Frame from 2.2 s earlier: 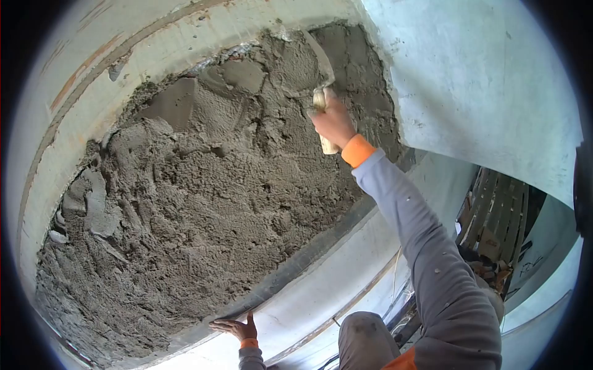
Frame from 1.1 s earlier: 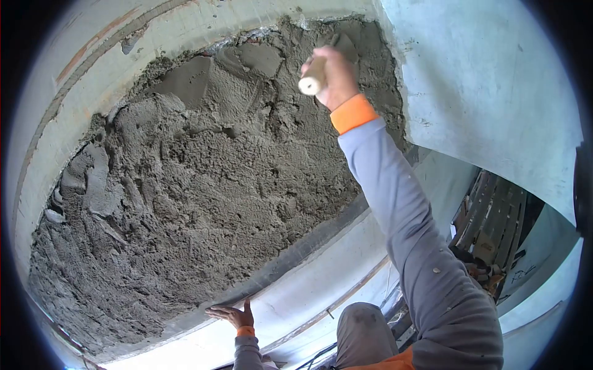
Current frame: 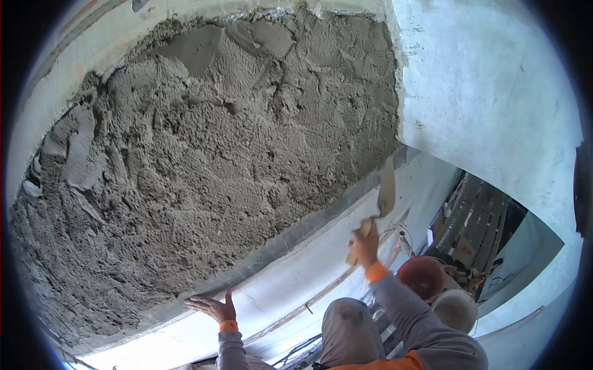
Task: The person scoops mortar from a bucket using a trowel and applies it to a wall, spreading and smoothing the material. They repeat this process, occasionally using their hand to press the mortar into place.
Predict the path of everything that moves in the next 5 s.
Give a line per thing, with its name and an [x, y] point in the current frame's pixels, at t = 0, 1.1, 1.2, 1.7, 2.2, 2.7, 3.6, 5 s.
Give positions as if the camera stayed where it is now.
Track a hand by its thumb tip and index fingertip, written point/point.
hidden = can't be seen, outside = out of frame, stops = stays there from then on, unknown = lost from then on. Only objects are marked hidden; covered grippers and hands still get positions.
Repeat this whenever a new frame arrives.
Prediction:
wooden-handled trowel: [378, 213] [363, 320] [370, 324] [390, 333] [377, 327] [378, 319] hidden hidden
right hand: [352, 232]/[360, 224] [347, 339]/[348, 333] [352, 343]/[354, 337] [371, 346]/[374, 342] [364, 341]/[366, 336] [366, 333]/[368, 331] outside outside

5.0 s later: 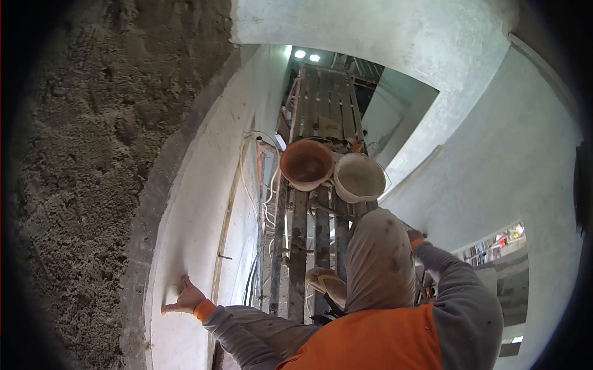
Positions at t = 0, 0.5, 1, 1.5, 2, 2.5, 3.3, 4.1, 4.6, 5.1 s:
wooden-handled trowel: hidden hidden hidden [404, 259] [405, 248] [350, 156] hidden outside hidden outside
left hand: [160, 310]/[165, 297] [164, 310]/[166, 294] [161, 309]/[166, 299] [161, 311]/[166, 298] [160, 312]/[166, 298] [156, 339]/[158, 315] [156, 340]/[161, 308] [156, 342]/[160, 310] stops
right hand: [400, 239]/[402, 239] [390, 238]/[392, 238] [396, 250]/[398, 250] [392, 256]/[395, 260] [410, 253]/[409, 255] [370, 173]/[345, 162] unknown

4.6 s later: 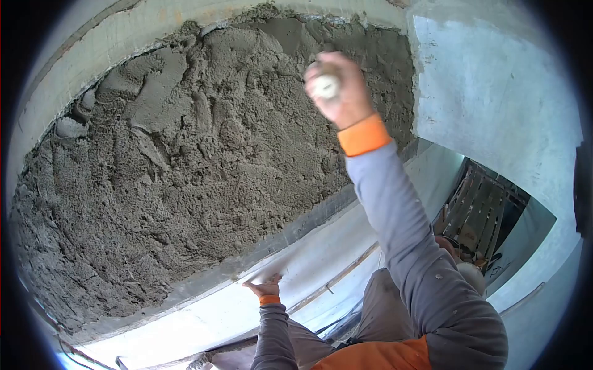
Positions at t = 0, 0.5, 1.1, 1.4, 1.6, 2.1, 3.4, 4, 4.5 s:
wooden-handled trowel: [327, 79] [397, 63] [322, 227] [334, 242] [333, 258] [346, 257] [349, 251] [349, 254] [353, 252]
left hand: [240, 284]/[257, 276] [239, 285]/[257, 278] [241, 284]/[258, 277] [240, 284]/[259, 281] [241, 284]/[266, 281] [211, 284]/[190, 295] [109, 254]/[87, 264] [112, 236]/[83, 235] [220, 273]/[184, 287]
right hand: [327, 56]/[324, 60] [344, 65]/[349, 67] [313, 258]/[318, 244] [324, 265]/[329, 256] [325, 281]/[329, 274] [335, 283]/[337, 275] [340, 277]/[341, 266] [336, 278]/[338, 270] [342, 270]/[347, 264]

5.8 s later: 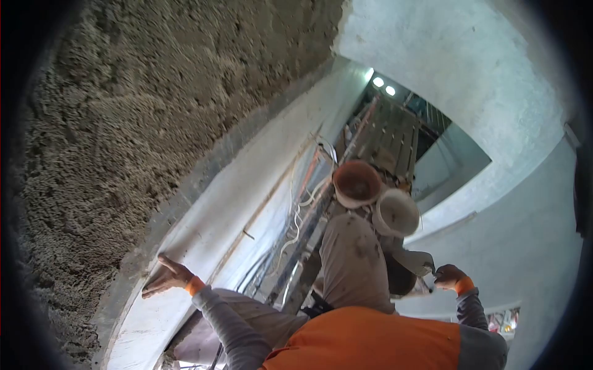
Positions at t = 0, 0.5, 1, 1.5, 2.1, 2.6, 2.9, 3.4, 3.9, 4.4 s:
wooden-handled trowel: [424, 268] [402, 290] [407, 296] [409, 263] [364, 229] [309, 260] [295, 272] [274, 266] [227, 297] [237, 348]
dark mortar bucket with wire handle: [398, 276] [398, 276] [398, 276] [399, 265] [335, 245] [281, 251] [267, 276] [248, 284] [236, 322] [258, 364]
left hand: [161, 254]/[143, 293] [165, 252]/[141, 289] [167, 252]/[140, 287] [162, 255]/[141, 295] [162, 256]/[141, 295] [163, 257]/[141, 293] [162, 263]/[139, 295] [259, 273]/[263, 281] [235, 306]/[243, 314] [239, 367]/[256, 367]
right hand: [437, 282]/[436, 281] [406, 301]/[410, 294] [415, 278]/[422, 280] [417, 254]/[416, 258] [357, 229]/[371, 232] [299, 250]/[313, 239] [276, 263]/[286, 256] [246, 271]/[251, 262] [238, 276]/[218, 269] [245, 317]/[223, 314]

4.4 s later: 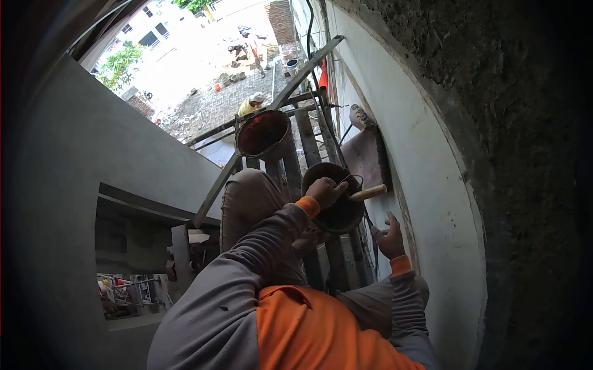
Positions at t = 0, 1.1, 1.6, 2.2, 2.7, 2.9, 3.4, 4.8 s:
wooden-handled trowel: [357, 196] [358, 194] [357, 195] [355, 193] [354, 203] [356, 214] [334, 216] [373, 206]
dark mortar bucket with wire handle: [333, 198] [337, 199] [337, 199] [339, 198] [340, 197] [344, 201] [341, 191] [348, 196]
left hand: [347, 184]/[333, 194] [341, 168]/[337, 173] [344, 166]/[331, 170] [317, 158]/[318, 164] [318, 161]/[314, 170] [324, 160]/[321, 171] [329, 150]/[325, 161] [345, 156]/[339, 162]
right hand: [375, 229]/[389, 213] [456, 213]/[452, 213] [456, 213]/[450, 214] [418, 197]/[418, 196] [373, 202]/[385, 193] [371, 219]/[383, 211] [336, 226]/[343, 221] [385, 219]/[385, 215]

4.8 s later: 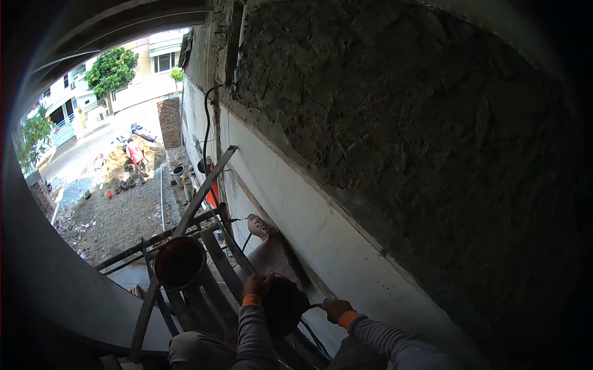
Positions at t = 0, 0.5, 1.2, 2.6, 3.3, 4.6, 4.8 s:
wooden-handled trowel: [311, 306] [295, 323] [314, 313] [412, 185] [406, 187] [283, 318] [290, 319]
dark mortar bucket with wire handle: [283, 305] [275, 303] [267, 301] [274, 299] [274, 299] [269, 303] [272, 303]
left hand: [273, 274]/[267, 280] [259, 272]/[257, 278] [248, 269]/[247, 280] [257, 267]/[255, 275] [258, 267]/[256, 275] [256, 274]/[252, 285] [259, 273]/[255, 285]
right hand: [326, 312]/[324, 309] [297, 333]/[293, 327] [323, 324]/[325, 319] [409, 207]/[409, 202] [388, 207]/[396, 205] [291, 324]/[291, 321] [300, 324]/[300, 322]

